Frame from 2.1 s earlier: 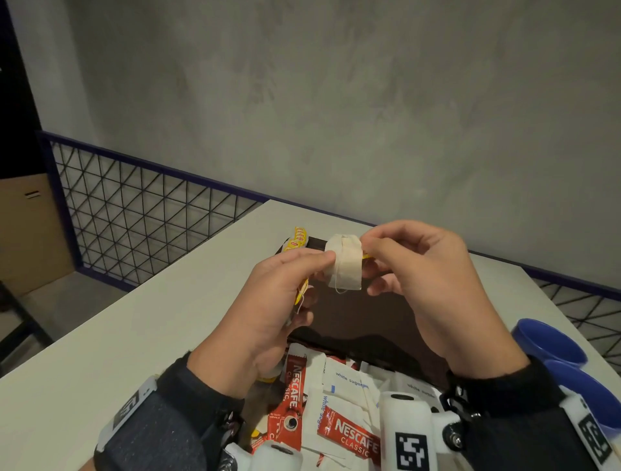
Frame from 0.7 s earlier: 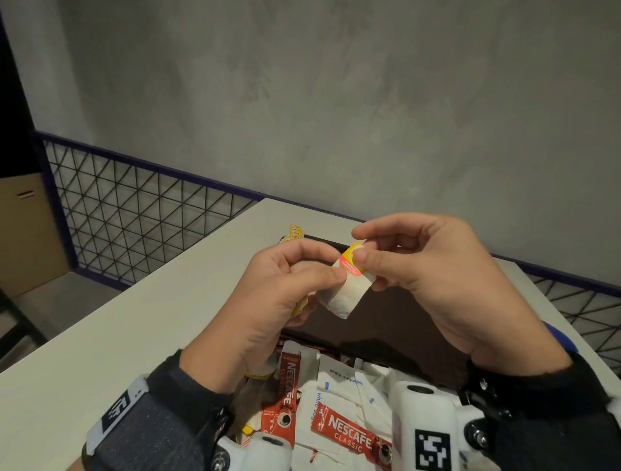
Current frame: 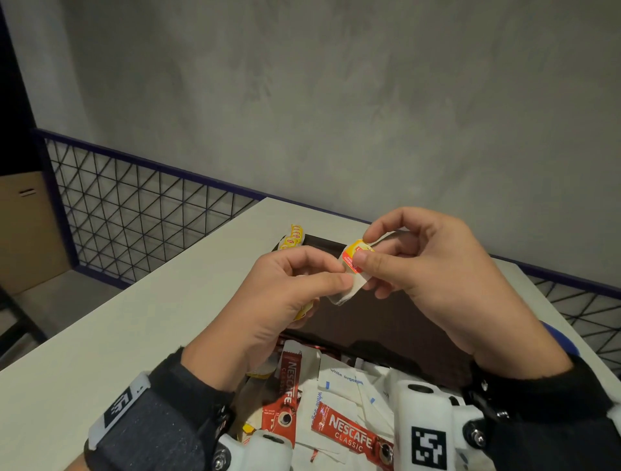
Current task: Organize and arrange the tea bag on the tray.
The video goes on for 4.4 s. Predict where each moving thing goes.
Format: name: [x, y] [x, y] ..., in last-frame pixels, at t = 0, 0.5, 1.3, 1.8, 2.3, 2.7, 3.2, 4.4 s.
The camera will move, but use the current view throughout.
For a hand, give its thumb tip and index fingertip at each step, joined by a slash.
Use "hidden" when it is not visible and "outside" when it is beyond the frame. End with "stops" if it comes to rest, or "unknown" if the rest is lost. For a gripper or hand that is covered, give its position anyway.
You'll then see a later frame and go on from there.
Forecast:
tea bag with yellow tag: [350, 273] [350, 271] [350, 278] [356, 277] [322, 335] [323, 330] [340, 310] [347, 308]
tea bag with yellow tag: [304, 310] [305, 303] [308, 309] [296, 297] [293, 287] [301, 281] [322, 274] [326, 283]
left hand: [352, 279]/[345, 275] [348, 270]/[349, 274] [346, 268]/[350, 278] [306, 240]/[326, 263] [281, 223]/[321, 256] [289, 230]/[320, 253] [319, 261]/[337, 252] [317, 270]/[329, 261]
right hand: [353, 254]/[367, 247] [353, 251]/[361, 237] [348, 255]/[349, 250] [355, 258]/[363, 253] [289, 294]/[305, 311] [299, 291]/[301, 300] [336, 270]/[333, 284] [342, 266]/[335, 277]

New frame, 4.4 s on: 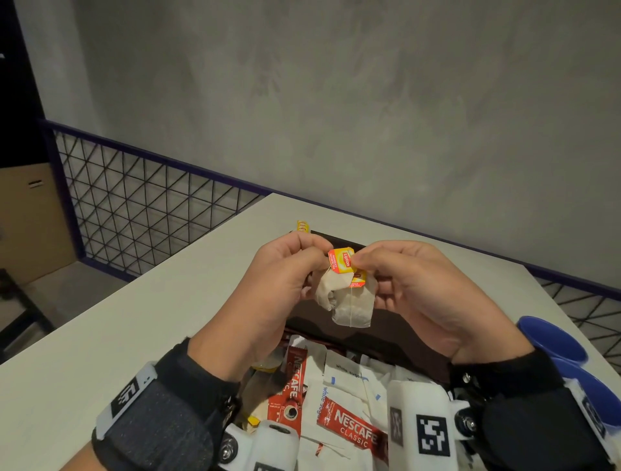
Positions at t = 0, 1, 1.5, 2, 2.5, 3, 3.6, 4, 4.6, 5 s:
tea bag with yellow tag: [355, 304] [371, 294] [359, 280] [356, 276] [350, 273] [352, 269] [333, 222] [281, 266] stops
tea bag with yellow tag: [335, 279] [344, 287] [342, 272] [343, 272] [341, 274] [346, 270] [336, 222] [287, 271] [289, 272] [285, 269]
left hand: [325, 265]/[338, 257] [343, 262]/[338, 248] [336, 250]/[336, 239] [342, 257]/[341, 251] [341, 258]/[334, 245] [337, 254]/[340, 240] [271, 187]/[275, 185] [178, 183]/[179, 187] [166, 186]/[165, 191] [171, 189]/[170, 193]
right hand: [351, 261]/[343, 273] [358, 254]/[356, 266] [348, 253]/[349, 255] [350, 260]/[349, 229] [349, 252]/[352, 252] [356, 249]/[356, 244] [340, 208]/[340, 204] [284, 262]/[283, 259] [269, 271]/[285, 266] [278, 280]/[279, 269]

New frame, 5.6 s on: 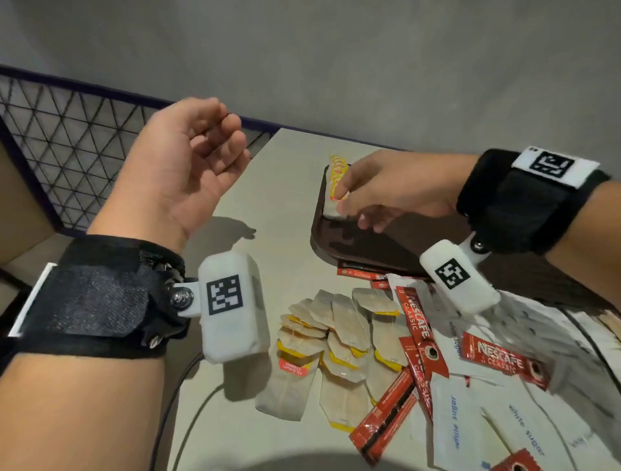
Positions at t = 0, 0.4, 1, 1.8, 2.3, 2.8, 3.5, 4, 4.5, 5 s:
pair of yellow-tagged tea bags: [376, 302] [376, 302] [380, 314] [444, 264] [462, 248] [450, 214] [458, 201] [417, 187] [336, 219] [335, 218]
left hand: [219, 104]/[224, 112] [226, 107]/[231, 115] [236, 114]/[241, 123] [423, 137]/[417, 148] [498, 234]/[496, 212] [473, 196]/[463, 188] [475, 178]/[464, 178] [277, 91]/[292, 101] [235, 106]/[245, 114] [221, 112]/[228, 117]
right hand: [339, 210]/[340, 206] [374, 333]/[375, 311] [393, 385]/[412, 377] [477, 242]/[478, 245] [507, 213]/[504, 216] [478, 200]/[480, 162] [500, 181]/[492, 178] [433, 182]/[435, 185] [343, 219]/[343, 215] [340, 236]/[340, 208]

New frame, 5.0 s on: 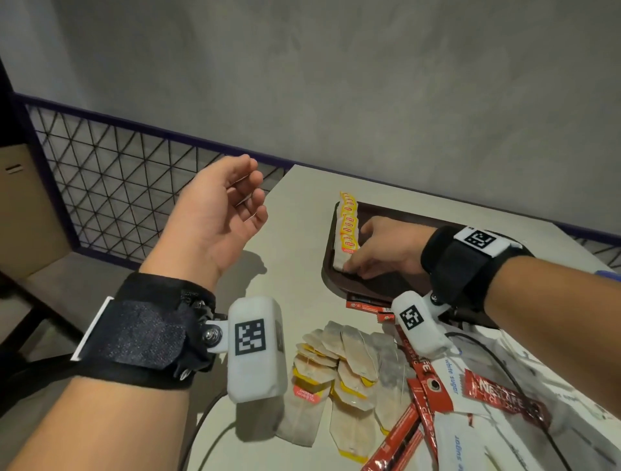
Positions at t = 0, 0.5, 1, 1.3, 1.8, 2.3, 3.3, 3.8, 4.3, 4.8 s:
tea bag with loose string: hidden hidden [351, 379] [352, 359] [462, 286] [554, 237] [529, 220] [517, 250] [483, 251] [483, 254]
tea bag with yellow tag: hidden hidden [348, 395] [349, 374] [443, 301] [533, 264] [460, 239] [424, 238] [437, 241] [433, 238]
left hand: [252, 161]/[257, 166] [249, 165]/[254, 170] [248, 160]/[253, 169] [245, 177]/[252, 169] [374, 172]/[374, 176] [549, 255]/[565, 250] [469, 243]/[474, 223] [437, 229]/[442, 218] [475, 237]/[452, 223] [472, 225]/[450, 219]
right hand: [349, 271]/[350, 245] [343, 255]/[354, 221] [340, 444]/[364, 376] [358, 363]/[366, 369] [449, 283]/[458, 295] [541, 237]/[538, 250] [528, 217]/[529, 191] [515, 236]/[512, 224] [496, 239]/[502, 221] [492, 237]/[500, 217]

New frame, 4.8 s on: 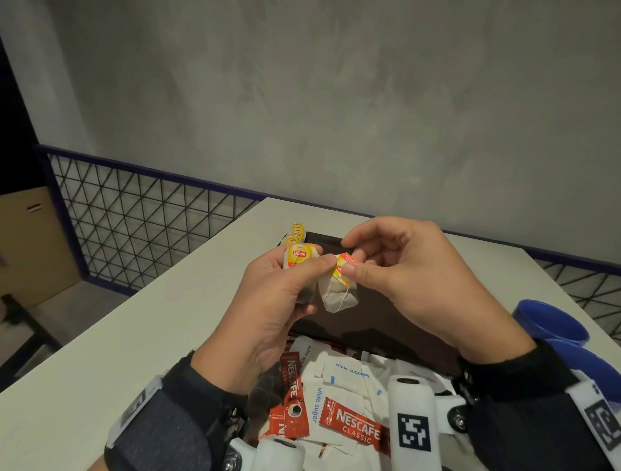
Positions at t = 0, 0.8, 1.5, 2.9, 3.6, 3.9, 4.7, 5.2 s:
tea bag with loose string: [339, 285] [309, 255] [286, 235] [343, 304] [337, 289] [342, 283] [353, 278] [347, 275]
tea bag with yellow tag: [302, 269] [271, 253] [246, 243] [312, 278] [301, 269] [302, 265] [288, 258] [304, 264]
left hand: [330, 257]/[325, 251] [299, 237]/[292, 239] [271, 218]/[269, 217] [348, 276]/[346, 271] [331, 249]/[343, 255] [341, 270]/[330, 254] [325, 256]/[315, 249] [344, 273]/[326, 261]
right hand: [341, 269]/[343, 251] [322, 321]/[325, 322] [345, 287]/[330, 285] [358, 252]/[346, 216] [341, 250]/[354, 248] [348, 250]/[346, 249] [355, 256]/[361, 256] [345, 255]/[351, 251]

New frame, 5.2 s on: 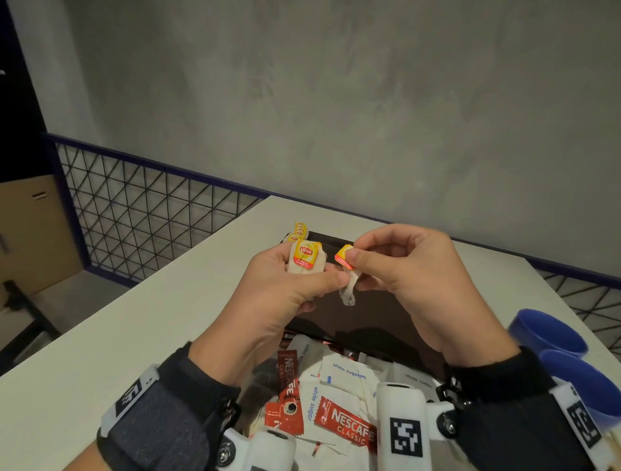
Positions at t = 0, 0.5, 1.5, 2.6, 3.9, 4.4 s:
tea bag with loose string: [348, 276] [349, 275] [353, 276] [332, 234] [322, 238] [314, 235]
tea bag with yellow tag: [306, 263] [307, 266] [301, 261] [194, 243] stops
left hand: [346, 273]/[328, 261] [347, 279]/[329, 268] [339, 263]/[332, 248] [207, 214]/[216, 229] [203, 217]/[208, 226] [204, 215]/[208, 224]
right hand: [348, 256]/[353, 252] [342, 258]/[354, 244] [351, 266]/[360, 238] [331, 224]/[333, 228] [326, 225]/[333, 219] [296, 210]/[314, 228]

